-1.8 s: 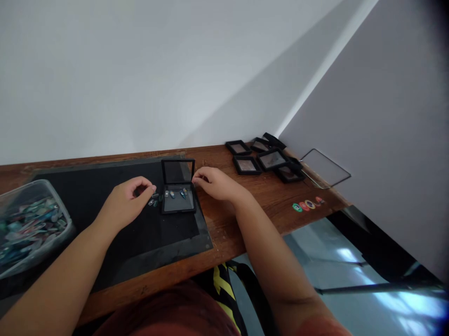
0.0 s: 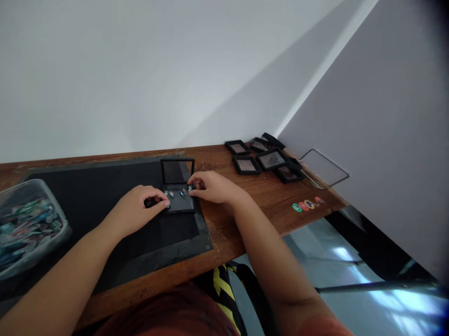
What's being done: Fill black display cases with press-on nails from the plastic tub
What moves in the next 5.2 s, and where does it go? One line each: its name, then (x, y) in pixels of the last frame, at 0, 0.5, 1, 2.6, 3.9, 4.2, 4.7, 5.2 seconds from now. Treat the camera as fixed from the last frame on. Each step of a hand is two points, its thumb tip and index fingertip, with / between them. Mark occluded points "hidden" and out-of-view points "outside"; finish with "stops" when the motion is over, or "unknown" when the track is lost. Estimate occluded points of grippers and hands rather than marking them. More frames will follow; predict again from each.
blue and white press-on nail: hidden (136, 196) (135, 197) (109, 222) stops
grey patterned press-on nail: (150, 203) (150, 203) (150, 203) (150, 203) (150, 203) (150, 203) (152, 200) (164, 200)
left hand: (169, 202)/(167, 203) (146, 204)/(144, 189) (137, 200)/(137, 197) unknown
right hand: (191, 194)/(189, 187) (191, 193)/(188, 186) (191, 193)/(188, 186) (191, 193)/(190, 189) (191, 194)/(188, 189) (191, 195)/(188, 189) (191, 193)/(189, 186) (167, 200)/(166, 197)

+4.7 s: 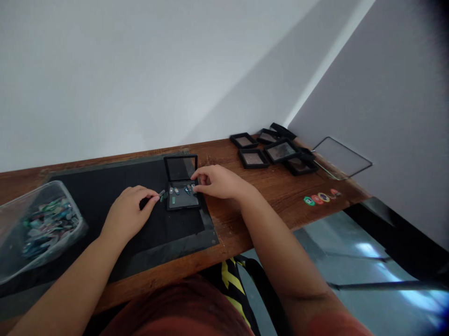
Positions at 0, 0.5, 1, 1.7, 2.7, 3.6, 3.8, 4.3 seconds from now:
grey patterned press-on nail: (158, 197) (168, 196) (168, 201) (185, 192) (184, 200) stops
left hand: (158, 197)/(158, 199) (167, 197)/(168, 204) (169, 203)/(168, 212) (152, 200)/(153, 190) (165, 199)/(172, 199) (161, 201)/(166, 194) (162, 200)/(168, 196) (153, 209)/(162, 199)
right hand: (195, 189)/(193, 182) (171, 196)/(170, 194) (170, 206)/(166, 202) (189, 198)/(188, 191) (185, 204)/(186, 198) stops

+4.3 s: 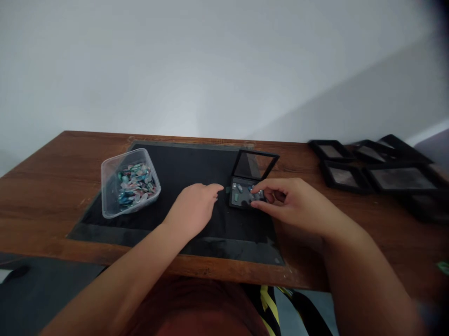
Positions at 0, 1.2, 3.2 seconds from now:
grey patterned press-on nail: (251, 198) (252, 198) (257, 190)
left hand: (213, 197)/(222, 190) (179, 185)/(179, 172) (180, 196)/(190, 183)
right hand: (252, 202)/(253, 197) (255, 203)/(254, 196) (256, 193)/(257, 189)

